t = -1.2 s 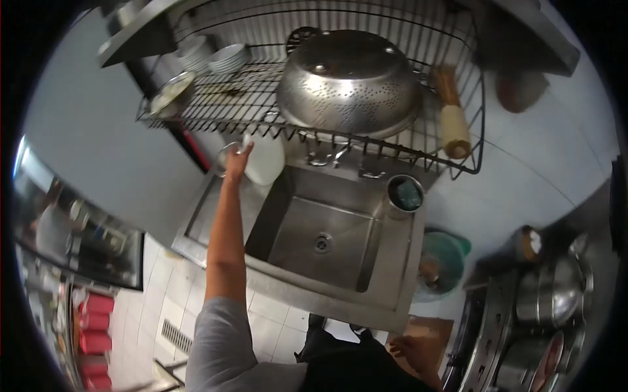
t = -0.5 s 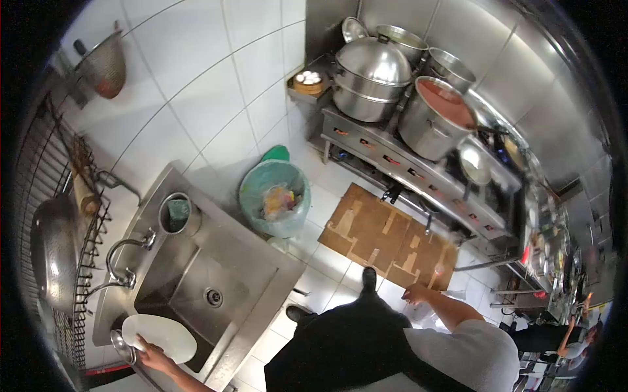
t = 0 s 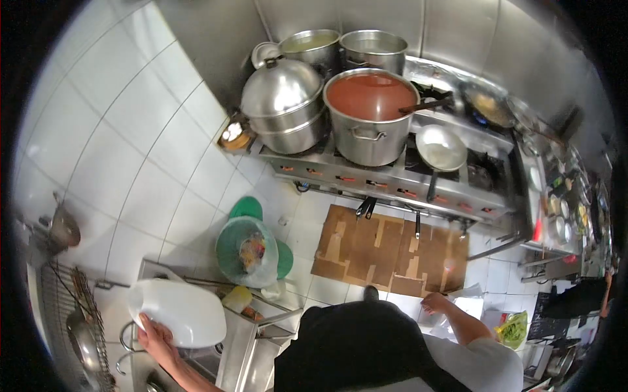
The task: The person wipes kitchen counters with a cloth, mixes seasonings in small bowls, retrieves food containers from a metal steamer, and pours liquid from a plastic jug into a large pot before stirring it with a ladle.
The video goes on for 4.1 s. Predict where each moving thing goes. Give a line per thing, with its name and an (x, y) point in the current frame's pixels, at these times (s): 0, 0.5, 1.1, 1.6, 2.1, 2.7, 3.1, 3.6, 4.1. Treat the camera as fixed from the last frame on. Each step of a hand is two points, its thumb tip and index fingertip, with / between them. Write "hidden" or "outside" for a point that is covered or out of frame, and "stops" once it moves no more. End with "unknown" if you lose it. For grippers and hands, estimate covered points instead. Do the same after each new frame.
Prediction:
white plastic jug: (180, 313) (265, 71) (324, 34) (323, 41) (320, 31) (325, 8) (313, 8) (218, 214) (201, 383)
ladle with long dark wooden handle: (425, 105) (425, 105) (425, 105) (425, 105) (425, 105) (425, 105) (425, 105) (406, 97) (384, 71)
left hand: (139, 315)/(151, 328) (235, 39)/(228, 58) (338, 15)/(326, 20) (352, 31)/(335, 31) (348, 35)/(336, 29) (348, 26)/(349, 26) (339, 5)/(324, 7) (199, 202)/(207, 216) (185, 386)/outside
right hand: (420, 303)/(421, 308) (427, 304)/(426, 306) (367, 308)/(365, 310) (359, 291)/(355, 293) (354, 300)/(351, 300) (383, 290)/(379, 291) (459, 140)/(468, 135) (439, 74)/(431, 83) (390, 36)/(390, 47)

